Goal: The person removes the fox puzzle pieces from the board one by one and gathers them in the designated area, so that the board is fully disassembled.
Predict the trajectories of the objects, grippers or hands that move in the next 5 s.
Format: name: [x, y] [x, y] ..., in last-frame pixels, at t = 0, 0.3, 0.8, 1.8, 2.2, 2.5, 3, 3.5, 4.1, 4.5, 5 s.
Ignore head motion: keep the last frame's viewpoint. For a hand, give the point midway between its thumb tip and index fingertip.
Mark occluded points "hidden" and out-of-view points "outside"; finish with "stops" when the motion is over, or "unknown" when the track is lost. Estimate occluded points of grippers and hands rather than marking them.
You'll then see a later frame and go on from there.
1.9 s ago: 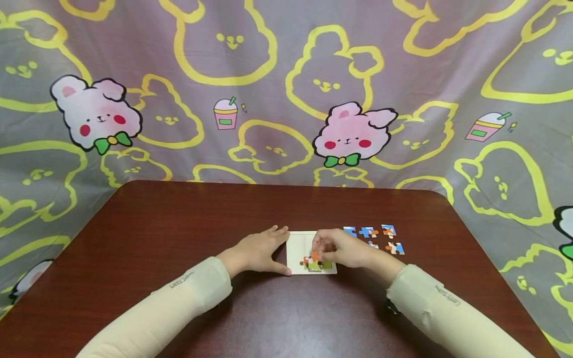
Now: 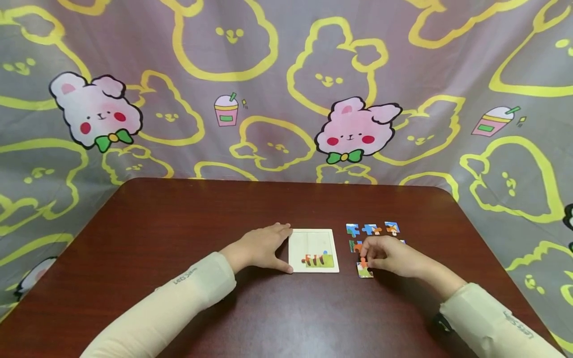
puzzle piece with fox legs: [313, 261] [313, 261] [313, 261] [313, 260] [313, 261] [312, 261] [312, 262] [311, 264] [315, 263] [324, 262] [339, 259]
right hand: [364, 264] [367, 261] [352, 254] [316, 260] [318, 261] [318, 262] [316, 261] [315, 261] [319, 260] [328, 260] [344, 257]

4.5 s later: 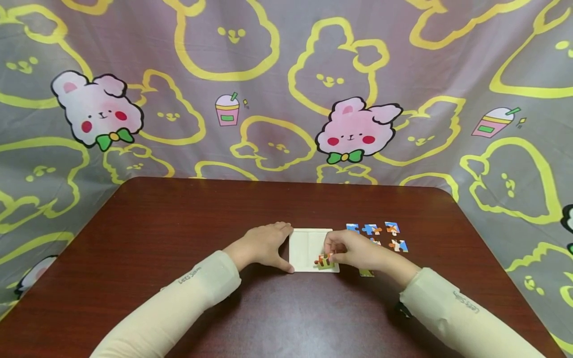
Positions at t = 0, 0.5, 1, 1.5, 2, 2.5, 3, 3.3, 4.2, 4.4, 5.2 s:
puzzle piece with fox legs: [324, 262] [339, 258] [358, 258] [377, 262] [387, 267] [388, 268] stops
right hand: [328, 259] [344, 257] [361, 256] [381, 259] [389, 263] [390, 264] [391, 262] [385, 258] [340, 256] [332, 257] [327, 260]

